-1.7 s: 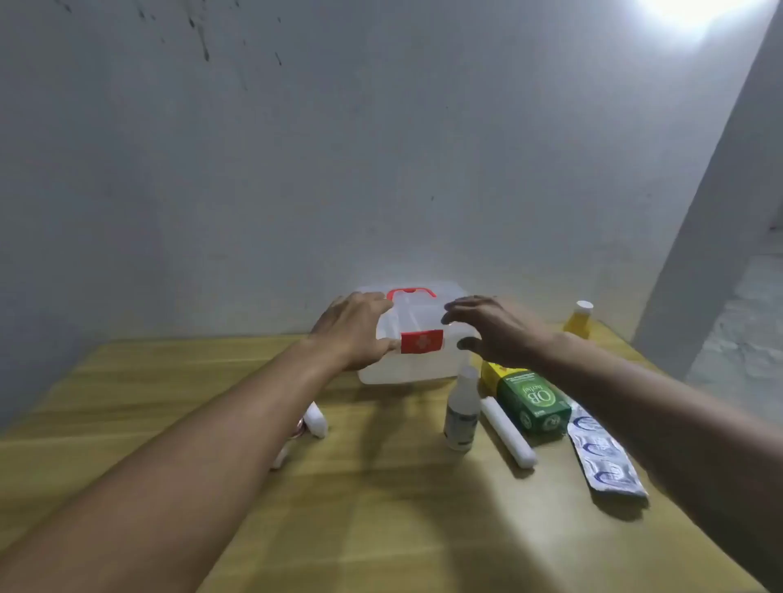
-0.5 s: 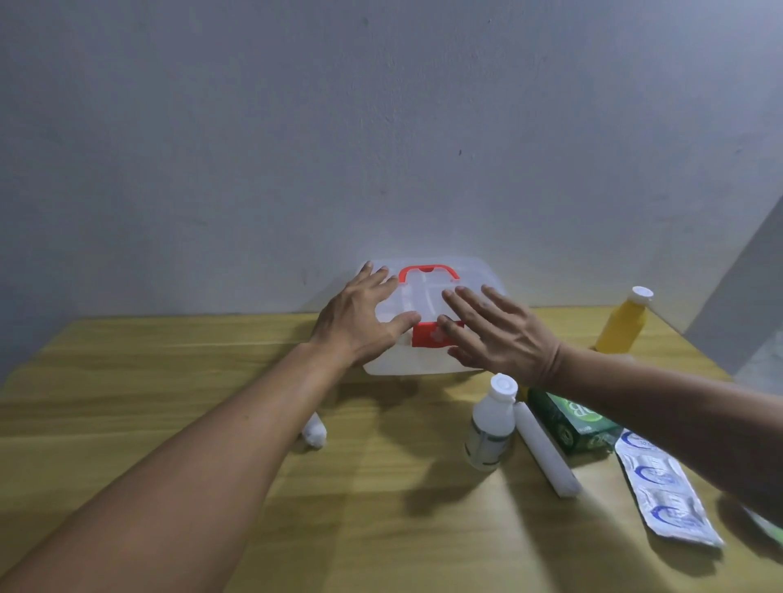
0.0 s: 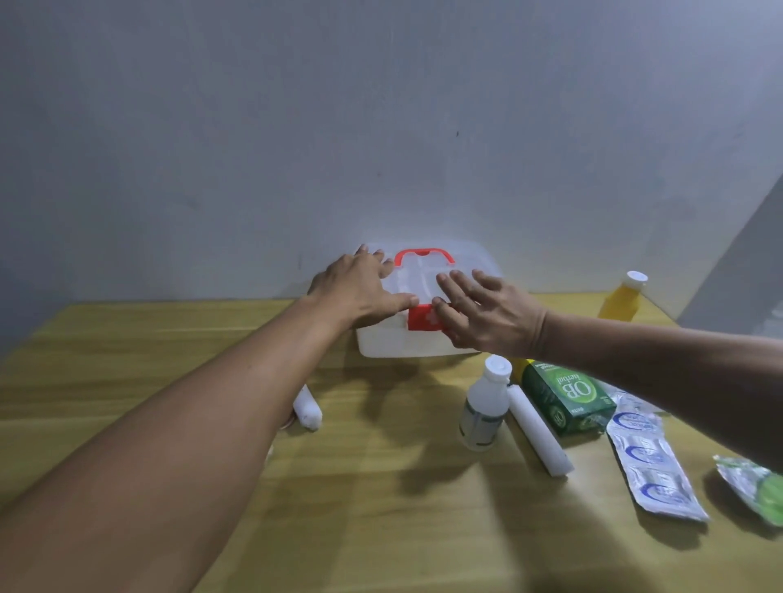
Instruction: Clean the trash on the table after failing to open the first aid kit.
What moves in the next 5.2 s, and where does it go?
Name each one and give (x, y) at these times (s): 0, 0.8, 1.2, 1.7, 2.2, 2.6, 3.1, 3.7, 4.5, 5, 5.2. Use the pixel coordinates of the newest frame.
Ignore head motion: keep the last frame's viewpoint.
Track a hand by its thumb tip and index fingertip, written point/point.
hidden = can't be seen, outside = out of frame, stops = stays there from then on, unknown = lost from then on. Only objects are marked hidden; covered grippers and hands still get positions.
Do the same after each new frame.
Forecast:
silver and blue foil strip: (651, 462) (651, 462) (651, 462) (651, 462) (651, 462) (651, 462) (651, 462) (687, 482) outside outside hidden
crumpled green and silver wrapper: (756, 489) (756, 489) (756, 489) (756, 489) (756, 489) (756, 489) (756, 489) outside outside outside outside
left hand: (419, 294)/(390, 252) (425, 298)/(389, 262) (424, 294)/(387, 267) (424, 296)/(387, 273) (423, 289)/(386, 258) (422, 285)/(392, 246) (634, 328)/(605, 293) (652, 459)/(668, 436) outside outside outside
right hand: (437, 309)/(440, 292) (438, 319)/(439, 291) (440, 304)/(446, 291) (429, 317)/(439, 294) (444, 307)/(443, 300) (463, 325)/(449, 296) (660, 383)/(647, 361) outside/(770, 453) outside outside outside

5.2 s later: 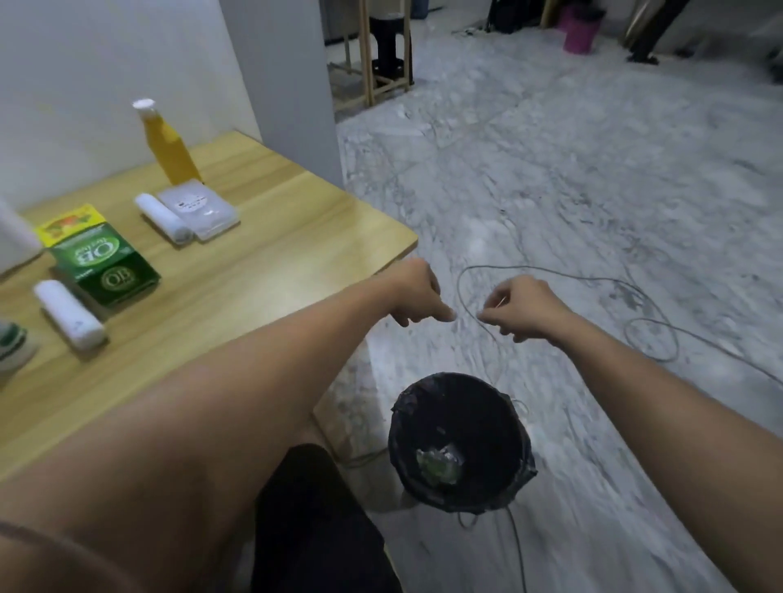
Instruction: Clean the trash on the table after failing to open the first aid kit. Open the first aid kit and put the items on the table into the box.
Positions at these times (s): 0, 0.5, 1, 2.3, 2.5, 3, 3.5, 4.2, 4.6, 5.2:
left hand: (458, 315)/(437, 308) (185, 97)/(176, 83) outside outside outside outside outside outside outside outside
right hand: (477, 315)/(488, 318) (251, 140)/(266, 134) outside outside outside outside outside outside outside outside

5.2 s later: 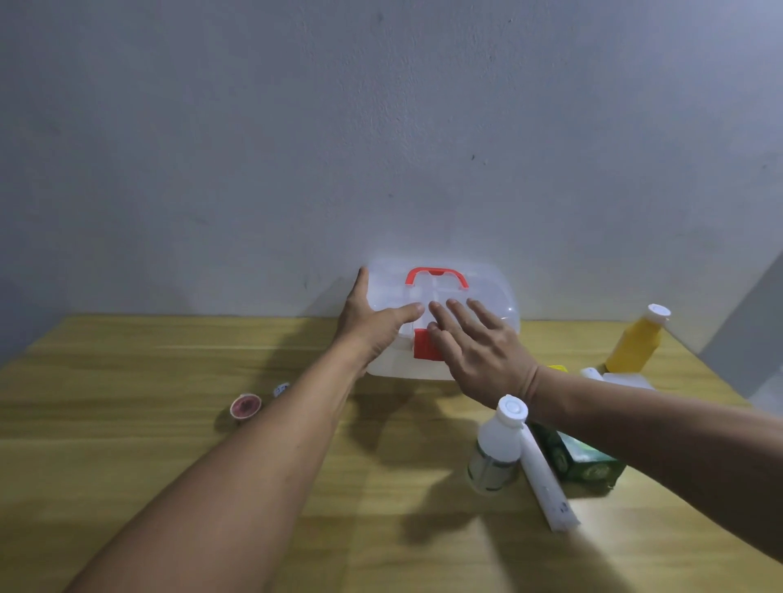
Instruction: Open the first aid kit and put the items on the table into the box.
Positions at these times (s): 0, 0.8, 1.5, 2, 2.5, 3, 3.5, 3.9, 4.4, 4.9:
translucent first aid kit lid with red handle and latch: (437, 297) (444, 245) (441, 239) stops
green and yellow medicine box: (579, 450) (579, 450) (579, 450) (611, 438) (564, 304) (477, 340) (508, 359) stops
flat translucent plastic case: (629, 383) (629, 383) (629, 383) (629, 383) (629, 383) (629, 383) (629, 383) (694, 430) (678, 423) (594, 328)
left hand: (421, 300)/(364, 263) (410, 300)/(374, 274) (451, 335)/(406, 286) (461, 331)/(433, 291) (445, 320)/(422, 285) (441, 318)/(421, 283) (440, 320)/(425, 288) stops
right hand: (448, 329)/(441, 324) (479, 194)/(458, 188) (506, 214)/(485, 181) (565, 445)/(597, 419) (545, 318)/(537, 284) (460, 355)/(454, 329) (578, 322)/(575, 321) (622, 453)/(663, 428) (657, 441)/(656, 414) (589, 354)/(593, 323)

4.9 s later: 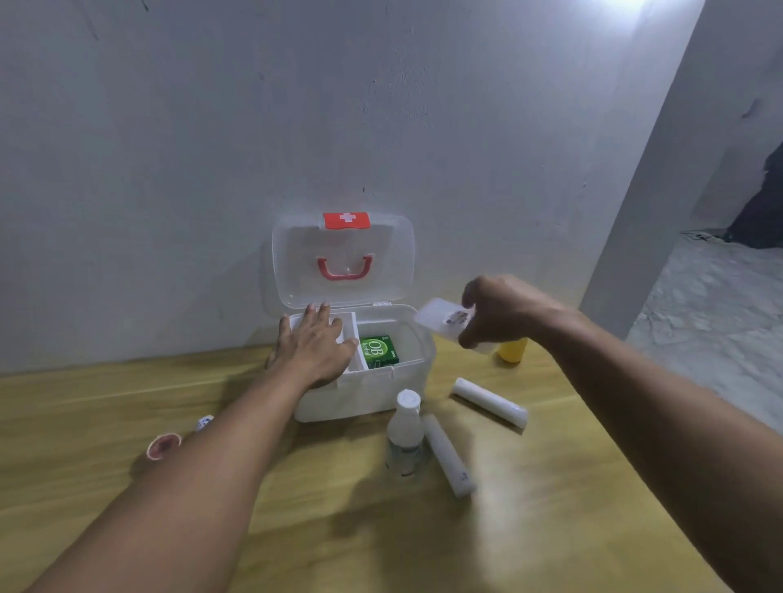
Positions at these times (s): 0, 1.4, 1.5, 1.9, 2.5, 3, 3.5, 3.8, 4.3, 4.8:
flat translucent plastic case: (453, 322) (375, 340) (375, 340) hidden hidden hidden hidden hidden hidden hidden
white medicine bottle: (405, 435) (405, 436) (407, 391) (383, 338) (373, 348) stops
yellow bottle with white cap: (513, 350) (513, 350) (513, 350) (513, 350) (513, 350) (512, 337) (433, 287) (402, 335) (405, 344) (405, 344)
long white gauze roll: (491, 402) (491, 402) (491, 402) (491, 402) (491, 402) (491, 402) (491, 402) (491, 402) (491, 402) (469, 448)
right hand: (466, 344)/(470, 318) (408, 408)/(392, 388) (415, 363)/(401, 344) (375, 316)/(372, 297) (364, 346)/(362, 317) (524, 315)/(514, 307) (452, 250)/(444, 238) (411, 303)/(400, 297) (431, 324)/(431, 312) (445, 408)/(430, 406)

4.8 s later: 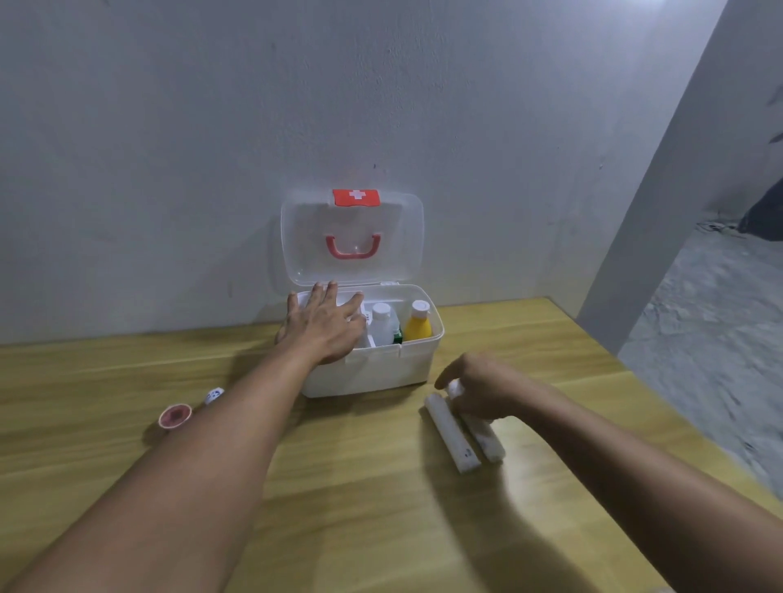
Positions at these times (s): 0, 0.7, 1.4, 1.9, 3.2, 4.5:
long white gauze roll: (451, 433) (401, 294) (396, 334) stops
long white gauze roll: (478, 424) (417, 293) (411, 330) stops
red and white tape roll: (175, 418) (175, 418) (175, 418) (175, 418) (205, 372) (305, 337)
red and white tape roll: hidden hidden hidden (209, 445) (225, 376) (324, 345)
left hand: (360, 310)/(358, 287) (358, 310)/(358, 287) (356, 308)/(356, 283) (223, 334)/(238, 331) (236, 390)/(239, 375) (264, 356)/(279, 326)
right hand: (452, 388)/(437, 386) (409, 263)/(414, 249) (423, 298)/(409, 284) (369, 302)/(376, 287) (374, 302)/(375, 300) (375, 302)/(380, 302)

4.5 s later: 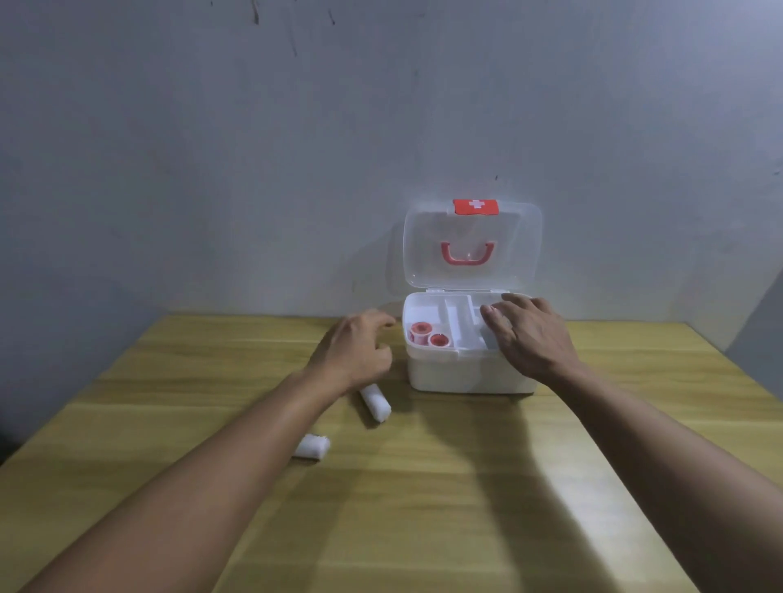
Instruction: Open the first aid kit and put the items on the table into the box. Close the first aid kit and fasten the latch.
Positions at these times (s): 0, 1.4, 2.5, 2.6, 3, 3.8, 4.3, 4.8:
translucent first aid kit lid with red handle and latch: (471, 247) (471, 247) (471, 247) (471, 247) (465, 244) (478, 314) (476, 316) (471, 299)
long white gauze roll: (374, 400) (424, 289) hidden hidden hidden hidden hidden hidden
short white bandage roll: (312, 447) (438, 291) hidden hidden hidden hidden hidden hidden
left hand: (385, 345)/(397, 321) (409, 301)/(427, 283) (458, 326)/(469, 294) (460, 327)/(470, 296) (463, 325)/(468, 291) (473, 323)/(456, 290) (471, 361)/(454, 289) (466, 343)/(448, 274)
right hand: (488, 307)/(489, 309) (484, 308)/(492, 316) (504, 251)/(509, 254) (493, 224)/(501, 207) (476, 207)/(470, 199) (493, 341)/(495, 294) (494, 360)/(495, 295) (485, 339)/(488, 279)

